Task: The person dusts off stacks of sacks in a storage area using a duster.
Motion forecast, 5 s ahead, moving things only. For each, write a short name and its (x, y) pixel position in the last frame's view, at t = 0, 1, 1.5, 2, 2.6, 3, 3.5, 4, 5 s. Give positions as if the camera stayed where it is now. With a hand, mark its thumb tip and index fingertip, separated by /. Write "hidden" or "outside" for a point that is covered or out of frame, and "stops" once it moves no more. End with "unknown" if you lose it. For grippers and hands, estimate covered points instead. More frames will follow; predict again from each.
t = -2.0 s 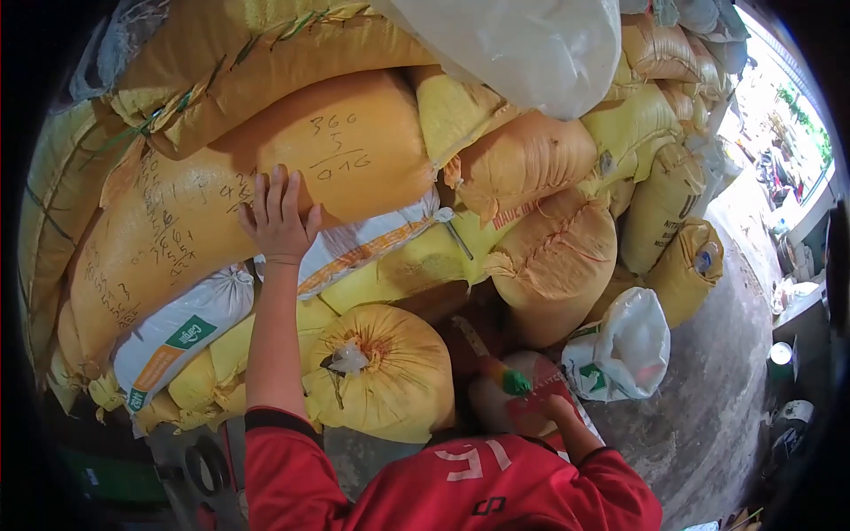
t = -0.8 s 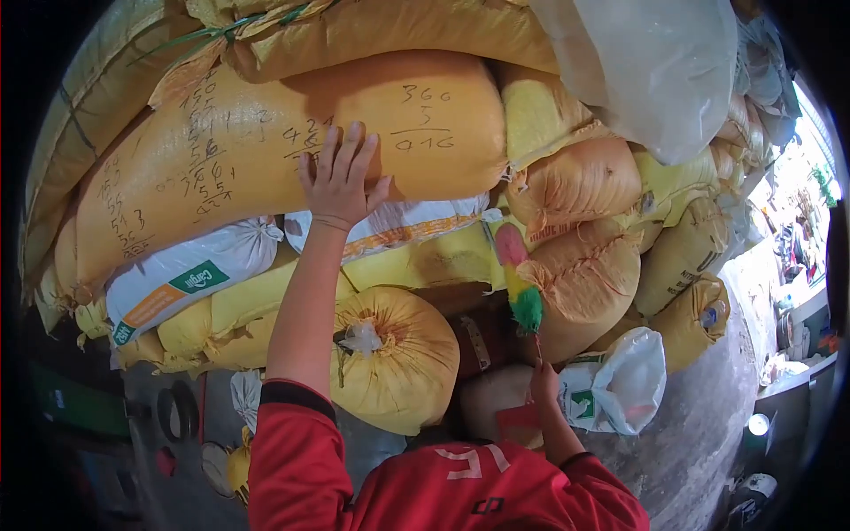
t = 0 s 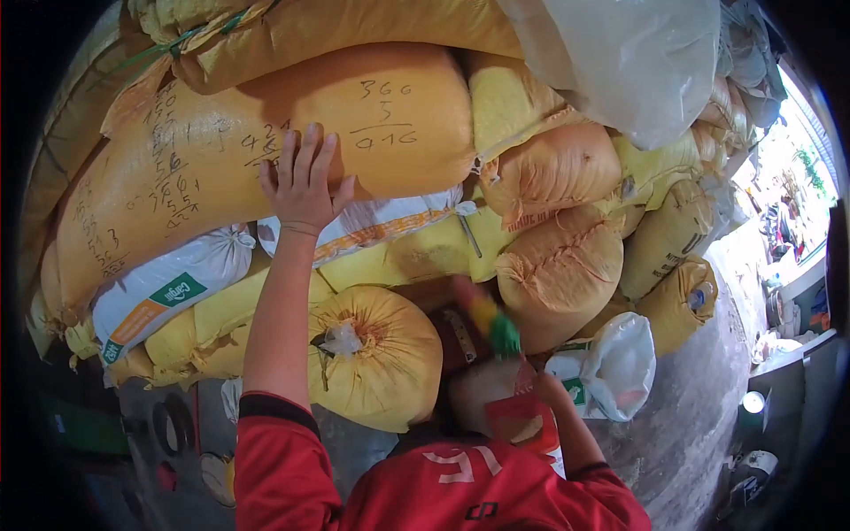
multicolored feather duster: (487, 315) (483, 306) (472, 271) (474, 305) (470, 389) (474, 255) (525, 412) (531, 373) outside
left hand: (349, 172)/(330, 137) (349, 173)/(329, 138) (349, 173)/(330, 138) (349, 173)/(331, 140) (348, 173)/(330, 138) (350, 173)/(330, 138) (353, 173)/(330, 136) (355, 180)/(329, 141) outside
right hand: (530, 383)/(530, 376) (522, 382)/(519, 378) (516, 365)/(518, 364) (523, 382)/(527, 382) (508, 408)/(511, 407) (511, 329)/(515, 329) (541, 456)/(543, 459) (530, 467)/(519, 470) outside

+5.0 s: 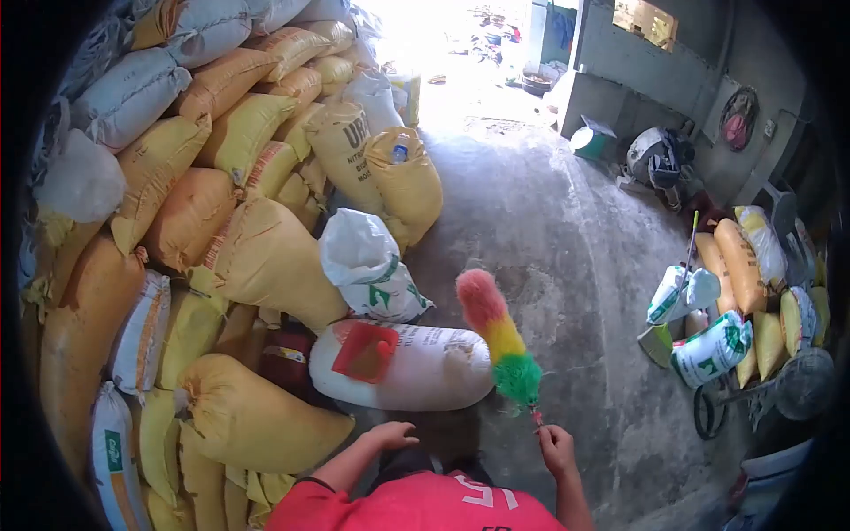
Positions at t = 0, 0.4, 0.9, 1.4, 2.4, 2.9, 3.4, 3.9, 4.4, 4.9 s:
multicolored feather duster: (503, 341) (520, 268) (497, 188) (437, 146) (271, 114) (272, 124) (262, 146) (264, 166) (243, 95) (267, 63)
left hand: (414, 439)/(407, 425) (411, 439)/(397, 443) (480, 279)/(472, 283) (473, 300)/(460, 310) (290, 195)/(262, 206) (287, 202)/(261, 213) stops
right hand: (541, 429)/(537, 435) (569, 343)/(567, 348) (559, 219)/(561, 221) (491, 143)/(493, 143) (314, 121)/(314, 122) (315, 124)/(316, 124) (308, 119)/(308, 121) (308, 141)/(307, 143) (288, 114)/(290, 115) (290, 98)/(291, 104)

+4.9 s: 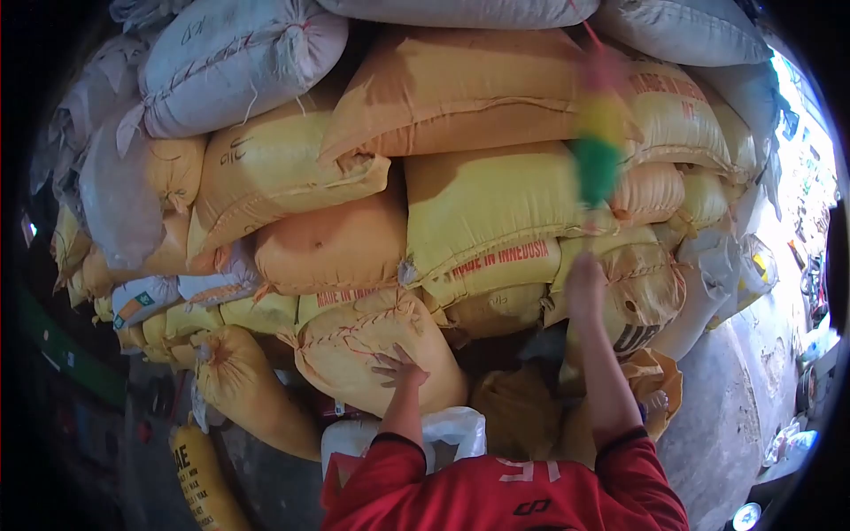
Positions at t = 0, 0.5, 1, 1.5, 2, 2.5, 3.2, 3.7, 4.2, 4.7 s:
multicolored feather duster: (602, 123) (580, 120) (615, 182) (565, 212) (539, 257) (495, 326) (507, 335) (577, 317) (572, 307) (510, 310)
right hand: (580, 259)/(572, 268) (571, 262)/(565, 268) (574, 298)/(567, 304) (556, 326)/(551, 330) (543, 362)/(544, 364) (553, 392)/(559, 393) (552, 399)/(555, 403) (586, 383)/(588, 384) (580, 371)/(580, 377) (556, 364)/(561, 369)

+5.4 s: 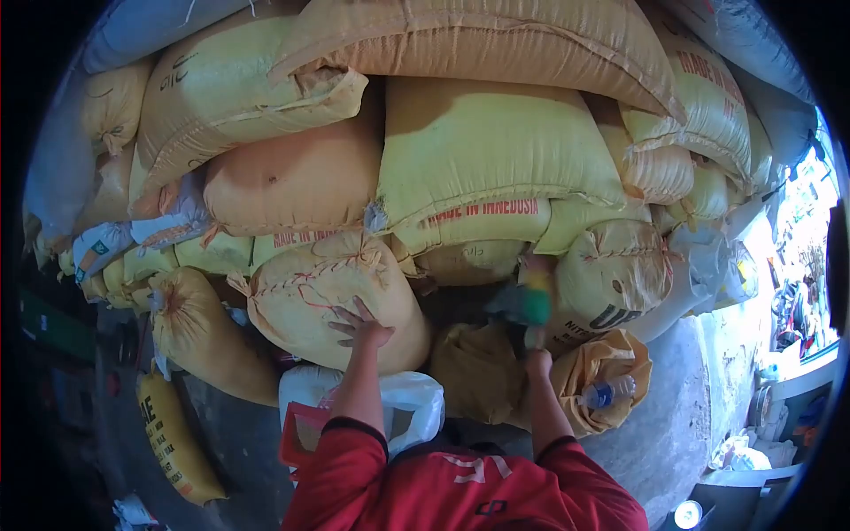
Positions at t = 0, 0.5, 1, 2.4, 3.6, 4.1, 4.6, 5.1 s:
multicolored feather duster: (537, 284) (511, 273) (486, 277) (435, 336) (424, 342) (424, 321) (446, 340) (464, 375)
right hand: (527, 345)/(528, 353) (520, 338)/(522, 345) (508, 347)/(508, 355) (443, 385)/(441, 396) (470, 397)/(472, 402) (442, 388)/(441, 392) (482, 387)/(482, 386) (510, 421)/(516, 423)

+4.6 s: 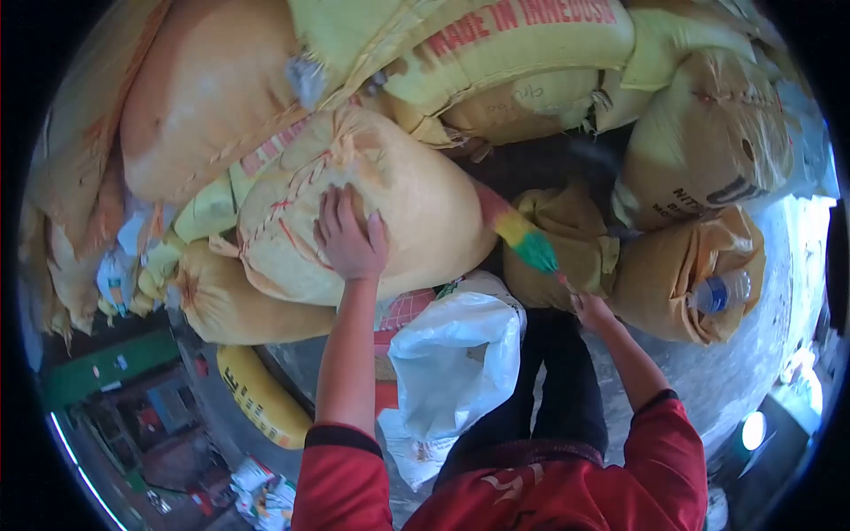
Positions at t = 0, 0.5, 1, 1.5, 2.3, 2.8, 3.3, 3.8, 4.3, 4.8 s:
multicolored feather duster: (514, 228) (546, 278) (405, 280) (535, 212) (465, 303) (447, 307) (385, 343) (502, 266) (539, 281) (552, 264)
open white sack with green print: (458, 356) (458, 356) (451, 394) (453, 408) (456, 407) (457, 403) (462, 398) (461, 386) (476, 362) (476, 362)
left hand: (375, 212)/(347, 186) (452, 292)/(434, 263) (481, 396)/(473, 400) (491, 406)/(481, 405) (490, 408)/(479, 405) (491, 405)/(479, 400) (497, 400)/(484, 396) (495, 399)/(483, 393) (462, 383)/(445, 371) (425, 273)/(368, 225)
right hand: (573, 296)/(573, 292) (611, 346)/(618, 348) (545, 286)/(541, 280) (572, 196)/(578, 192) (498, 291)/(510, 281) (488, 317)/(484, 301) (450, 336)/(459, 327) (572, 278)/(568, 266) (598, 323)/(603, 323) (580, 329)/(583, 333)

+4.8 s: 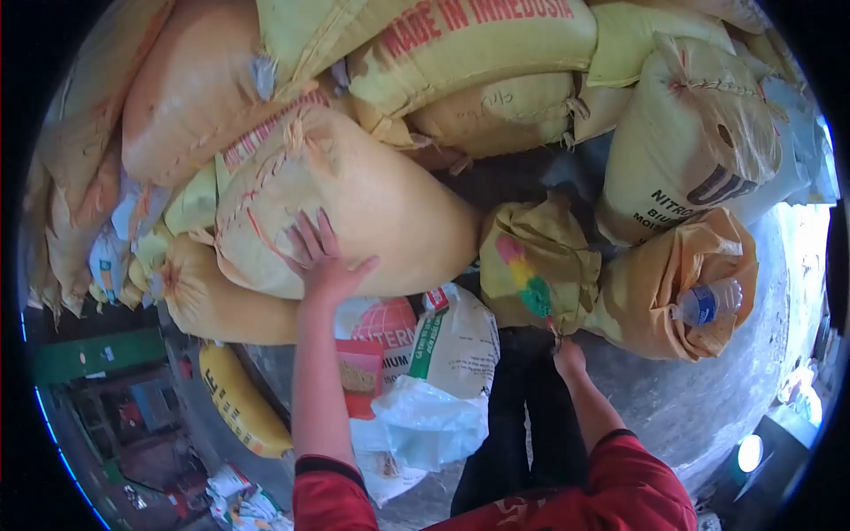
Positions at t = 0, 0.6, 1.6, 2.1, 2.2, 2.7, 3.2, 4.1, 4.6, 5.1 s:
multicolored feather duster: (523, 273) (485, 203) (500, 254) (723, 236) (668, 221) (646, 226) (694, 178) (631, 161) (636, 139) (620, 259)
right hand: (552, 343)/(555, 347) (504, 296)/(506, 305) (504, 309)/(503, 310) (666, 295)/(652, 301) (644, 292)/(634, 300) (668, 340)/(666, 347) (691, 303)/(689, 304) (655, 271)/(655, 275) (659, 237)/(657, 248) (618, 318)/(613, 329)

